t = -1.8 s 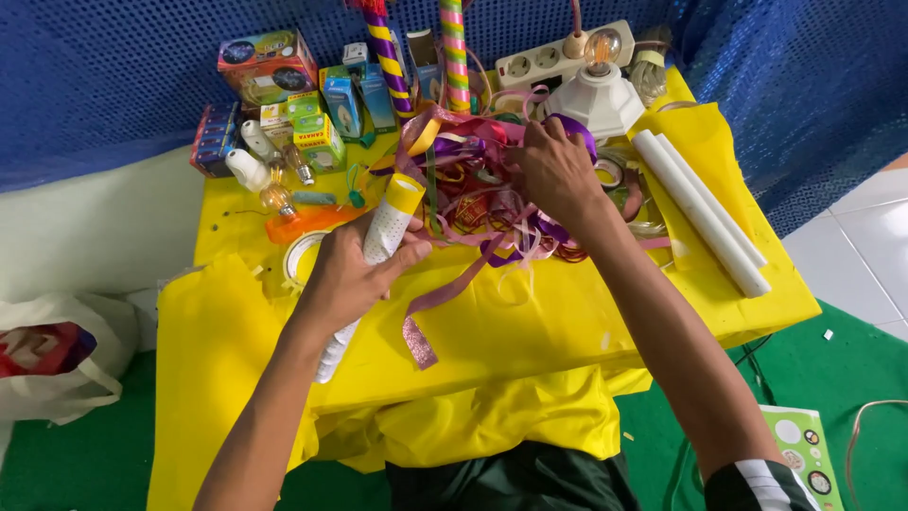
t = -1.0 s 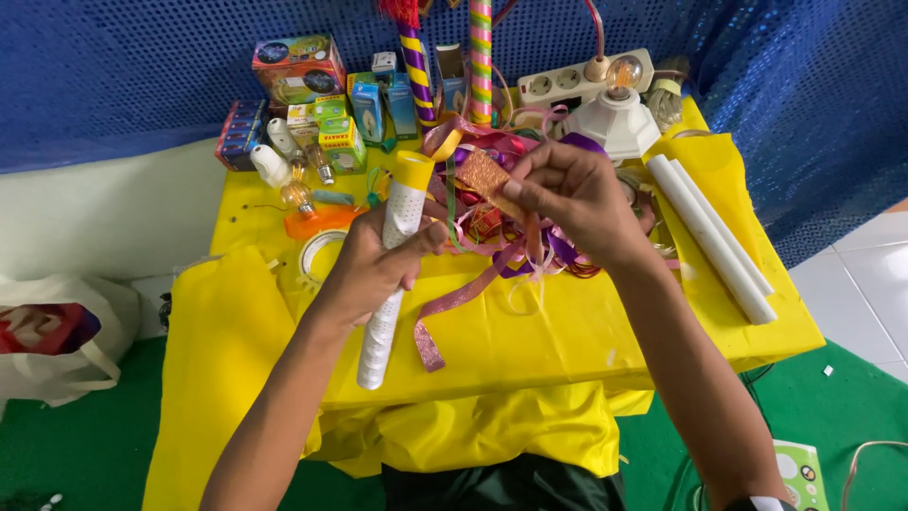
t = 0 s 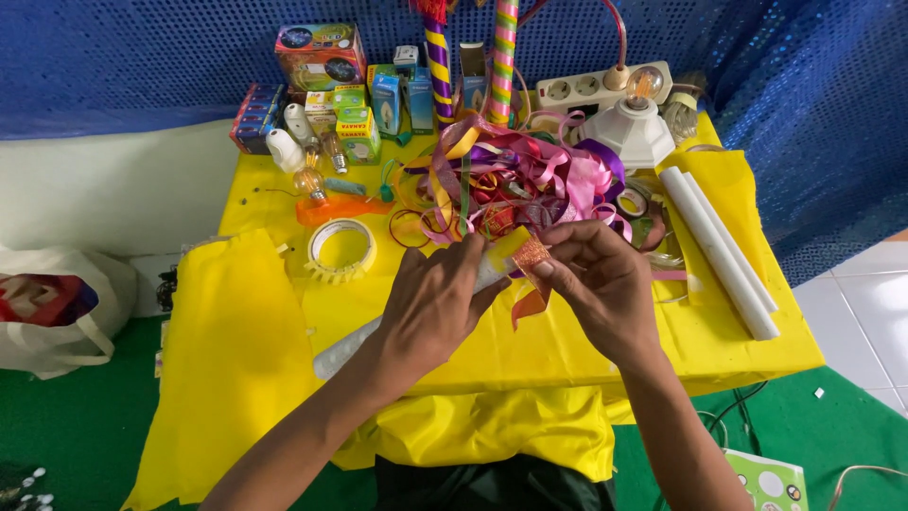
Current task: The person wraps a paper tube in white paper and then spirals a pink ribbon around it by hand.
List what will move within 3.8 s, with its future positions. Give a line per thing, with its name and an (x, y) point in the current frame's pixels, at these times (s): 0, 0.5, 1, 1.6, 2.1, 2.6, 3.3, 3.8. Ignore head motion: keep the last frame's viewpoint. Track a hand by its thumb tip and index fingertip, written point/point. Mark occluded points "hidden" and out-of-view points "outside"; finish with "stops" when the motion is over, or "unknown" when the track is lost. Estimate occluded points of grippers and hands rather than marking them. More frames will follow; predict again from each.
white paper tube with yellow end: (423, 301) (419, 304) (416, 303) (416, 306) (416, 308) (418, 306) (418, 310) (443, 312)
short orange glitter ribbon: (532, 270) (529, 276) (526, 275) (530, 280) (528, 288) (530, 292) (530, 294) (531, 319)
left hand: (497, 284)/(483, 250) (500, 291)/(500, 246) (516, 280)/(497, 268) (517, 278)/(495, 278) (525, 276)/(488, 290) (525, 281)/(484, 301) (527, 289)/(493, 297) (533, 320)/(511, 312)
right hand: (536, 267)/(545, 238) (523, 272)/(519, 267) (522, 280)/(520, 273) (524, 288)/(521, 281) (524, 291)/(522, 287) (519, 302)/(521, 292) (522, 305)/(522, 296) (529, 331)/(546, 324)

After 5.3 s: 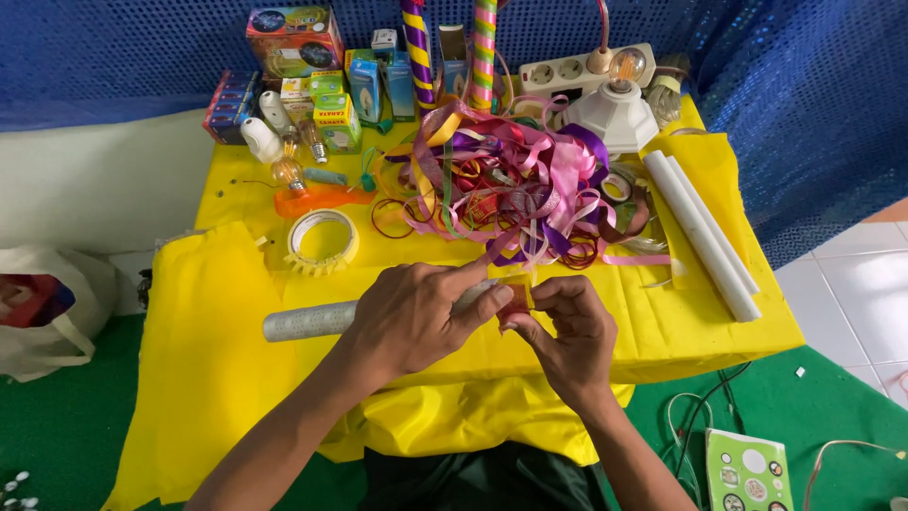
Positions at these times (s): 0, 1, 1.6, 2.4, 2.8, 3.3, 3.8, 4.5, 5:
white paper tube with yellow end: (397, 312) (393, 312) (393, 311) (421, 332) stops
left hand: (510, 291)/(476, 303) (506, 301)/(461, 320) (509, 298)/(469, 316) (521, 320)/(493, 328) (521, 324)/(504, 304) (509, 325)/(503, 313) (520, 330)/(507, 318) (520, 319)/(510, 316) (518, 322)/(509, 316)
right hand: (507, 319)/(532, 296) (503, 308)/(498, 291) (512, 311)/(502, 278) (521, 332)/(517, 304) (517, 335)/(515, 309) (523, 333)/(527, 295) (517, 316)/(515, 294) (521, 303)/(518, 301) (526, 309)/(519, 308)

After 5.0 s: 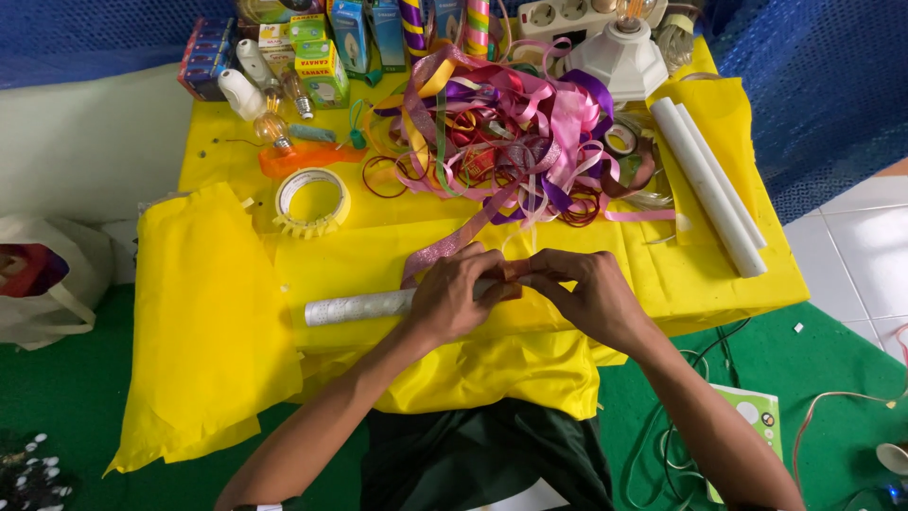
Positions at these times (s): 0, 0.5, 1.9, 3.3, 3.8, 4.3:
short orange glitter ribbon: (511, 273) (512, 278) (517, 283) stops
right hand: (521, 277)/(514, 276) (525, 284)/(518, 278) (530, 285)/(516, 276) (524, 308)/(512, 283) (524, 311)/(515, 311) (534, 333)/(516, 321)

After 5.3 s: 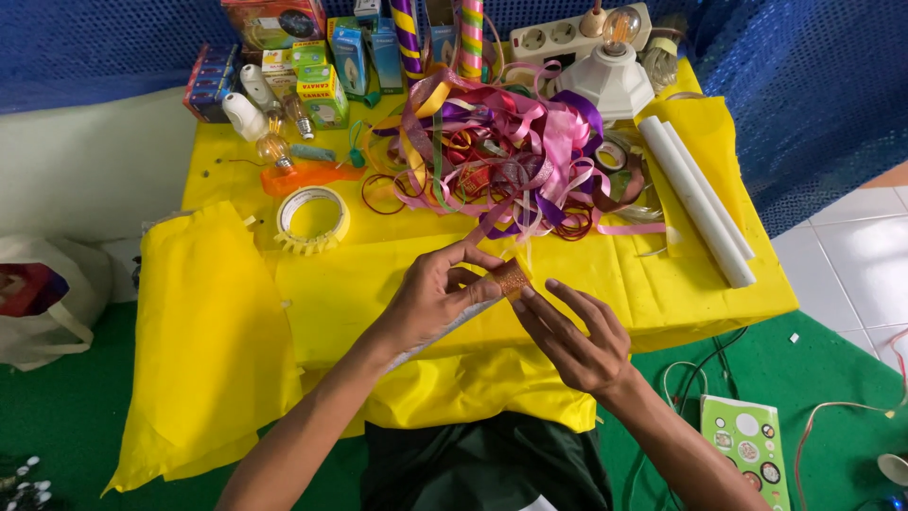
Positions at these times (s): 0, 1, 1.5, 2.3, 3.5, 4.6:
white paper tube with yellow end: (447, 321) (444, 376) (459, 380) (472, 386) (460, 377) (432, 384)
short orange glitter ribbon: (509, 278) (500, 293) (504, 297) (494, 306) (478, 297) (433, 335)
left hand: (508, 291)/(506, 269) (504, 313)/(506, 288) (498, 312)/(510, 292) (484, 305)/(491, 313) (457, 302)/(467, 291) (420, 336)/(419, 340)
right hand: (533, 323)/(514, 308) (537, 329)/(508, 315) (540, 310)/(523, 323) (503, 321)/(506, 312) (487, 302)/(496, 263) (436, 344)/(447, 292)

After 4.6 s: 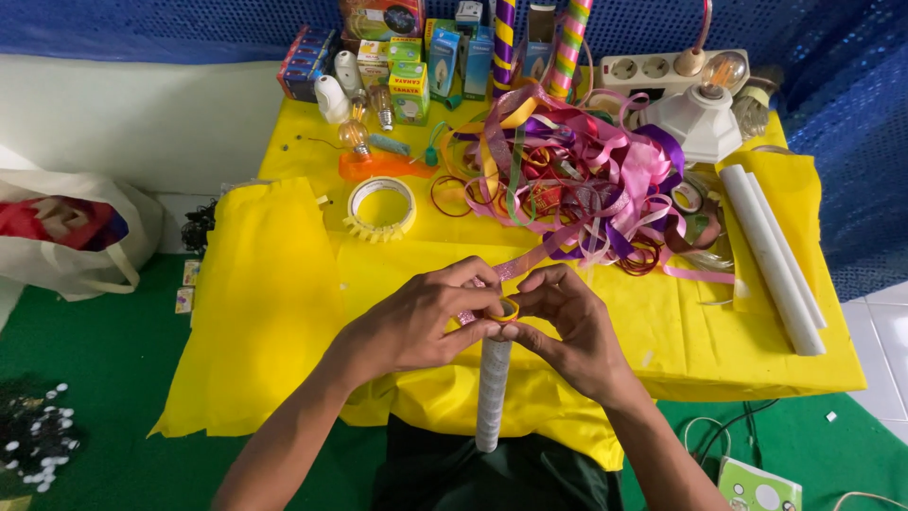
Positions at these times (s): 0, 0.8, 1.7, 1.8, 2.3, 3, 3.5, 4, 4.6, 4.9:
white paper tube with yellow end: (494, 375) (456, 392) (453, 392) (454, 394) (454, 393) (459, 394) (466, 391) stops
short orange glitter ribbon: (501, 328) (453, 350) stops
small piece of yellowish tape: hidden hidden hidden hidden hidden (463, 253) (461, 352) stops
left hand: (493, 326)/(490, 330) (456, 349)/(452, 349) (453, 349)/(449, 351) (454, 350)/(450, 351) (452, 349)/(450, 351) (445, 351)/(441, 352) (449, 348)/(448, 351) (448, 346)/(447, 352) (450, 345)/(450, 350) (459, 362)/(451, 349)
right hand: (500, 338)/(518, 290) (392, 216)/(388, 214) (388, 216)/(383, 213) (386, 220)/(380, 220) (390, 217)/(389, 217) (472, 251)/(468, 249) (465, 355)/(466, 345) (459, 357)/(462, 347) (457, 353)/(460, 345) (458, 351)/(464, 354)

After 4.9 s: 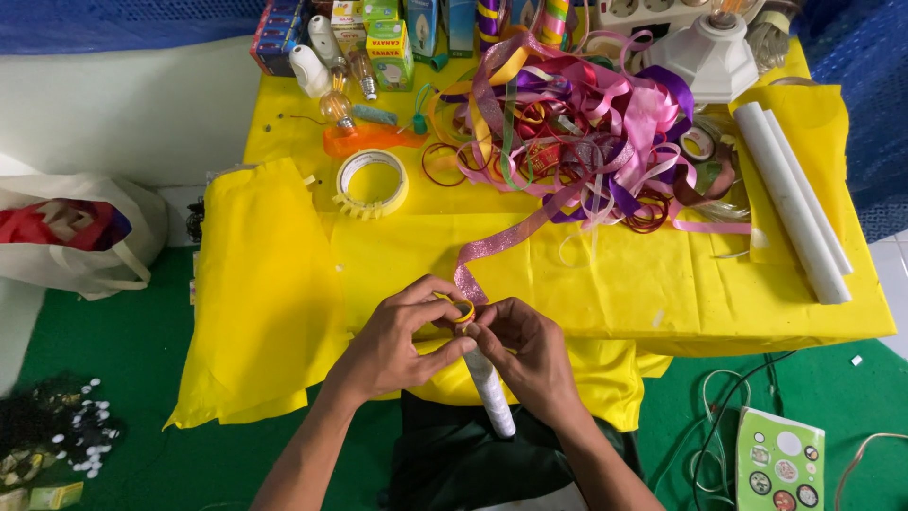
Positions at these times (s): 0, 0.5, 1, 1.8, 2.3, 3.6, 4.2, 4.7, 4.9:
white paper tube with yellow end: (484, 373) (483, 373) (484, 376) (501, 378) (548, 354) (547, 333) (554, 343) (554, 358) (556, 361)
short orange glitter ribbon: (465, 326) (466, 331) (467, 332) (479, 326) (505, 284) (507, 265) (508, 266) (510, 273) (510, 278)
small piece of yellowish tape: (468, 329) hidden hidden hidden (506, 284) hidden hidden (513, 273) (510, 278)
left hand: (470, 342)/(462, 329) (471, 337)/(459, 333) (470, 336)/(461, 341) (483, 332)/(472, 336) (501, 291)/(494, 297) (504, 269)/(504, 271) (509, 266)/(498, 276) (512, 275)/(498, 282) (515, 281)/(521, 272)
right hand: (469, 330)/(475, 333) (477, 327)/(479, 337) (476, 330)/(476, 325) (483, 323)/(493, 308) (515, 334)/(502, 292) (510, 316)/(524, 277) (511, 319)/(520, 281) (531, 319)/(518, 281) (536, 326)/(520, 285)

